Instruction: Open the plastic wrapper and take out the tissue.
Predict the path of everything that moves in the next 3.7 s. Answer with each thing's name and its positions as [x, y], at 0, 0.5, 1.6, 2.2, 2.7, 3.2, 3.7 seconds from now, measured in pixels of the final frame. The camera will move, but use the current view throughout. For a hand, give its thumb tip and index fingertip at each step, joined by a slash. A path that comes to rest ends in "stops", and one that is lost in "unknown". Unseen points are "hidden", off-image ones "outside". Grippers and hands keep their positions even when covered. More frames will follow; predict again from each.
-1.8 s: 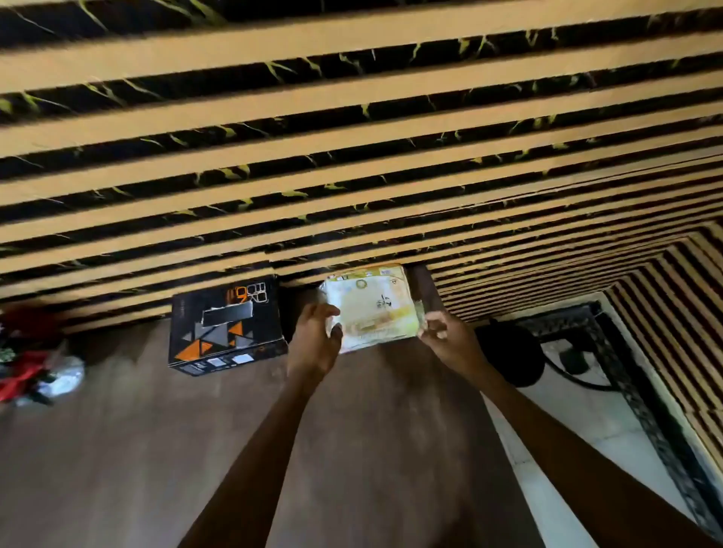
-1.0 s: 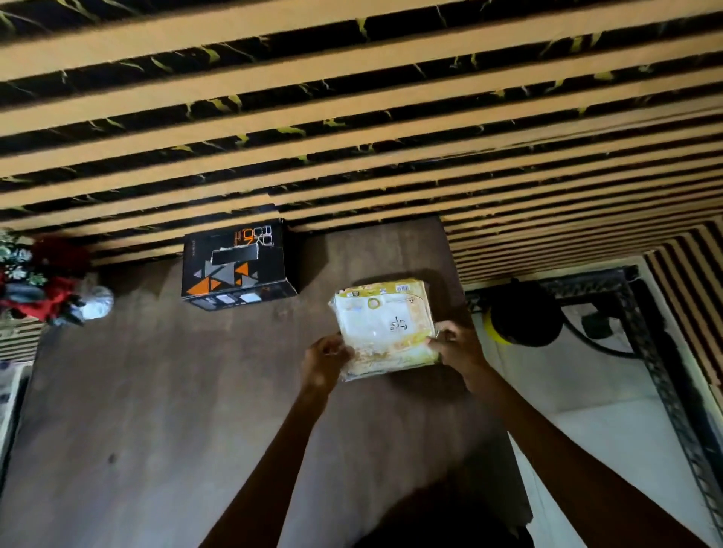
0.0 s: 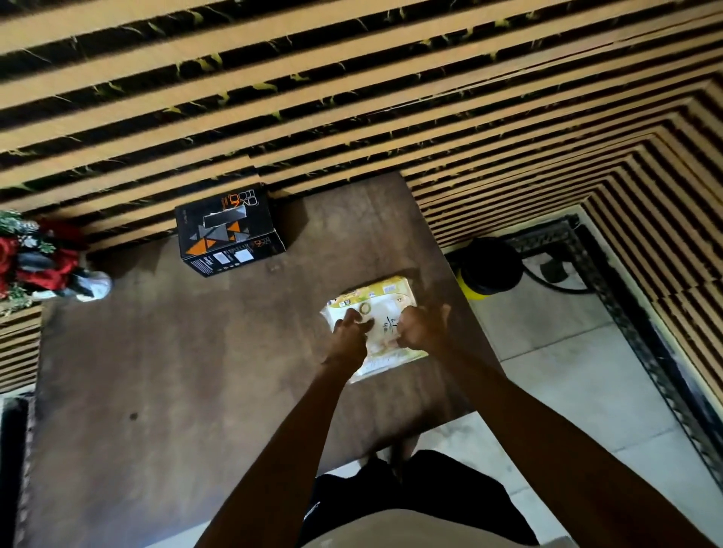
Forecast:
clear plastic wrapper with yellow print: [376, 322] [378, 323] [374, 327] [380, 323] [392, 321] [399, 325] [393, 320]
stack of white tissues with orange border: [380, 325] [381, 326] [376, 330] [382, 326] [396, 322] [399, 325] [393, 320]
left hand: [361, 332]/[371, 315] [369, 335]/[367, 321] [376, 341]/[370, 323] [386, 360]/[388, 357] [399, 348]/[404, 351] [413, 351]/[417, 345] [389, 331]/[385, 322]
right hand: [398, 336]/[404, 329] [400, 335]/[397, 335] [390, 346]/[390, 342] [427, 346]/[425, 350] [436, 370]/[432, 355] [430, 360]/[429, 358] [419, 329]/[415, 334]

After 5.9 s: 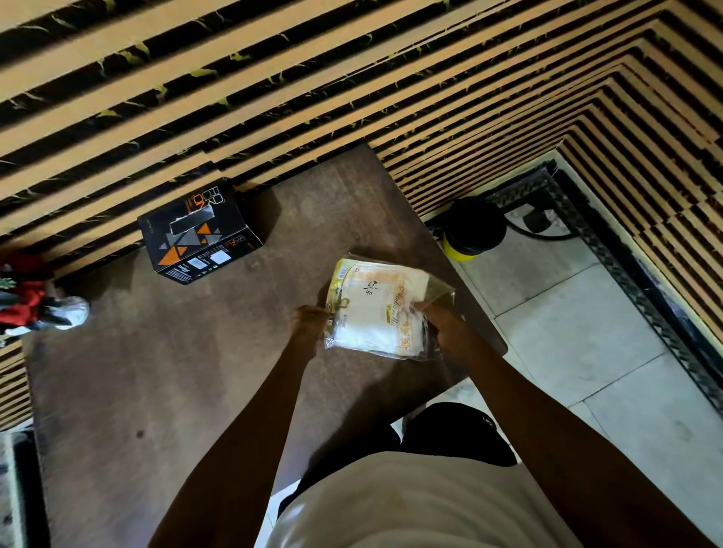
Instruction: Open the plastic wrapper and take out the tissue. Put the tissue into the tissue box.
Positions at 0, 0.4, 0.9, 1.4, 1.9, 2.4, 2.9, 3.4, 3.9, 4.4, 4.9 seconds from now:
clear plastic wrapper with yellow print: [382, 308] [377, 304] [356, 309] [345, 286] [369, 263] stops
stack of white tissues with orange border: [381, 308] [375, 304] [388, 305] [451, 257] [407, 327] [412, 331] [401, 336] stops
black tissue box with orange triangles: [199, 230] [199, 230] [199, 230] [199, 230] [199, 230] [199, 230] [199, 230] [199, 230] [204, 262] [235, 374] [234, 383]
left hand: [327, 318]/[329, 317] [322, 316]/[323, 313] [301, 318]/[301, 314] [291, 308]/[288, 310] [323, 294]/[318, 292] [331, 288]/[322, 287] [275, 290]/[270, 284] [170, 252]/[149, 252] [174, 298]/[155, 285] [210, 438]/[177, 415] [229, 415]/[182, 372]
right hand: [413, 301]/[423, 299] [402, 297]/[399, 301] [409, 296]/[420, 279] [481, 270]/[476, 265] [430, 315]/[425, 304] [424, 293]/[423, 298] [350, 257]/[344, 256] [221, 225]/[247, 207] [207, 279]/[240, 248] [268, 418]/[283, 368] [288, 379]/[287, 369]

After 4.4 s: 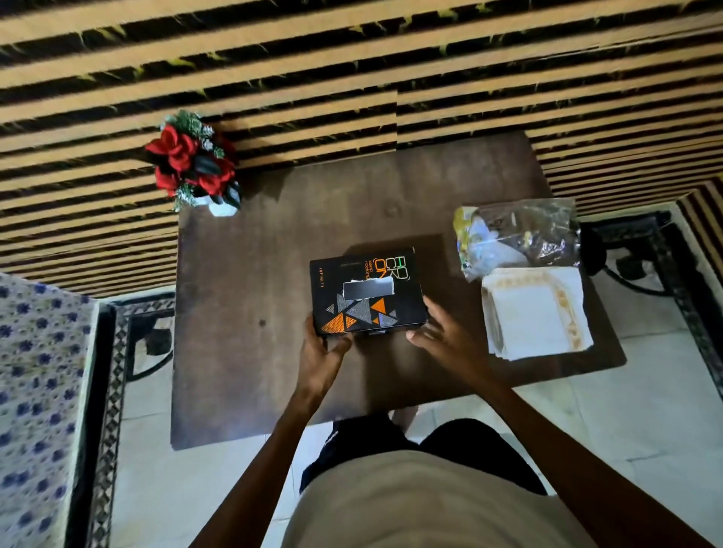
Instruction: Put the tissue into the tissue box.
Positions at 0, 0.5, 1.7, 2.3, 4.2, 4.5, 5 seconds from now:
stack of white tissues with orange border: [535, 312] [535, 312] [535, 312] [589, 315] [465, 307] [460, 309] [452, 311]
black tissue box with orange triangles: [367, 295] [368, 301] [369, 299] [403, 307] [357, 309] stops
left hand: [351, 336]/[323, 308] [377, 320]/[342, 271] [395, 333]/[374, 264] [472, 308]/[464, 277] [428, 339]/[416, 266] [420, 303]/[407, 258] [417, 320]/[417, 278]
right hand: [408, 336]/[422, 300] [424, 312]/[420, 304] [440, 289]/[436, 285] [551, 284]/[561, 274] [491, 319]/[493, 315] [488, 311]/[490, 316] [476, 312]/[468, 305]

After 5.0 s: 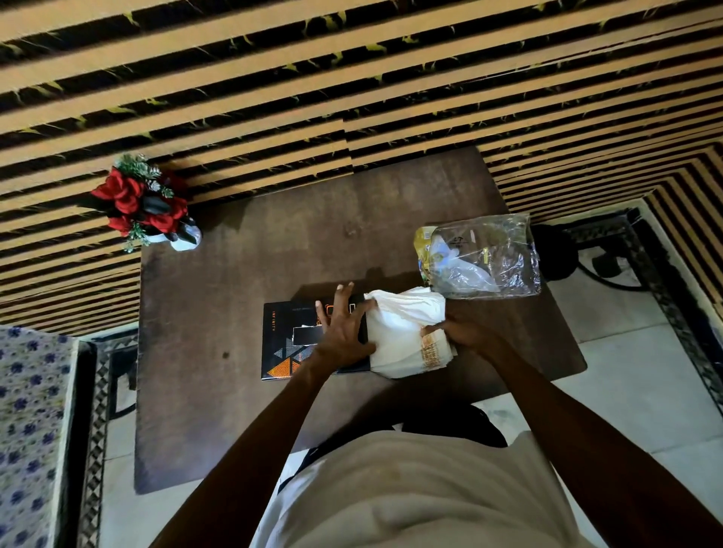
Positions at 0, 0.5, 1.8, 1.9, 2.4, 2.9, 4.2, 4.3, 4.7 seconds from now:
stack of white tissues with orange border: [408, 332] [401, 333] [380, 339] [375, 337] [362, 328] [354, 323] [287, 338] [287, 338] [287, 332]
left hand: [374, 344]/[372, 301] [374, 354]/[366, 302] [355, 372]/[344, 295] [353, 373]/[345, 294] [352, 369]/[345, 291] [349, 369]/[343, 291] [301, 347]/[281, 311] [303, 346]/[284, 308] [317, 350]/[298, 303]
right hand: [429, 333]/[421, 326] [412, 335]/[409, 315] [389, 353]/[388, 337] [383, 351]/[381, 330] [363, 348]/[363, 320] [359, 330]/[360, 322] [386, 368]/[362, 347] [373, 363]/[361, 348] [373, 348]/[366, 335]

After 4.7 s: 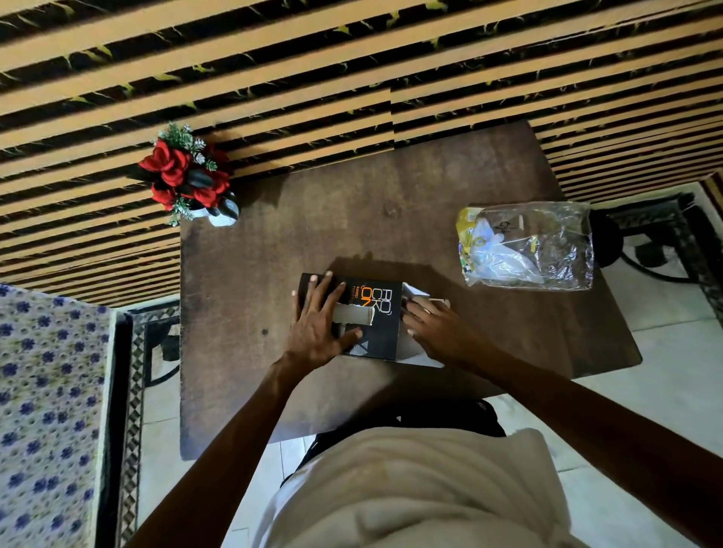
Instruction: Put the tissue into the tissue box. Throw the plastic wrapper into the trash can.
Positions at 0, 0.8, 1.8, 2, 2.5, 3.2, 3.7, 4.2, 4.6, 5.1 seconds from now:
clear plastic wrapper with yellow print: [525, 245] [525, 245] [525, 245] [525, 245] [525, 245] [525, 245] [525, 245] [576, 237] [681, 222] outside
stack of white tissues with orange border: [355, 314] [355, 314] [348, 290] [359, 269] [355, 160] [348, 155] [348, 155] [348, 155] [348, 155] hidden
black tissue box with orange triangles: [350, 318] [345, 313] [361, 296] [370, 279] [360, 186] [347, 173] stops
left hand: [362, 330]/[341, 282] [405, 337]/[405, 313] [327, 302]/[317, 277] [334, 291]/[325, 265] [331, 183]/[318, 161] [323, 165]/[295, 157] [454, 245]/[436, 231] [549, 267]/[554, 249] [717, 245]/[668, 192] outside
right hand: [415, 331]/[408, 317] [424, 320]/[428, 312] [390, 293]/[400, 273] [400, 278]/[410, 263] [389, 171]/[399, 165] [395, 167]/[401, 164] [491, 275]/[499, 264] [601, 254]/[617, 255] outside/[722, 232] outside

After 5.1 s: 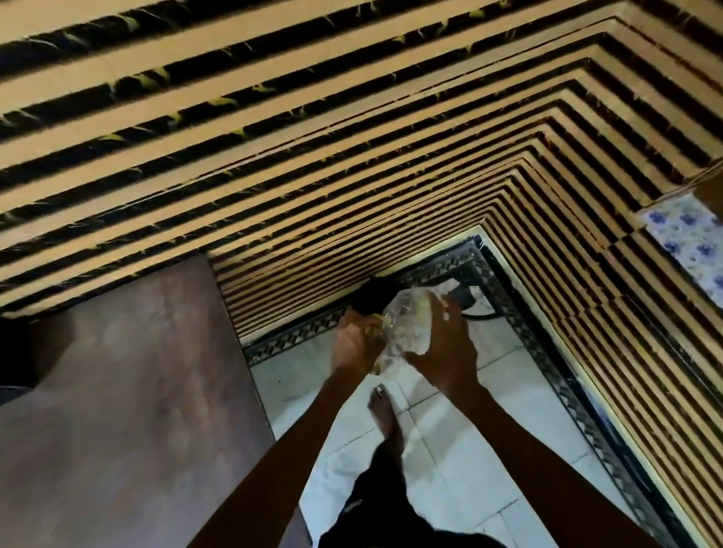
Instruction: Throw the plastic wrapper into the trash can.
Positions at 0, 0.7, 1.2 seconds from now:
clear plastic wrapper with yellow print: [404, 324] [387, 311] [379, 324]
left hand: [382, 335]/[376, 325] [373, 315]/[365, 309] [367, 313]/[366, 309]
right hand: [402, 353]/[433, 296] [393, 315]/[395, 302] [379, 313]/[383, 313]

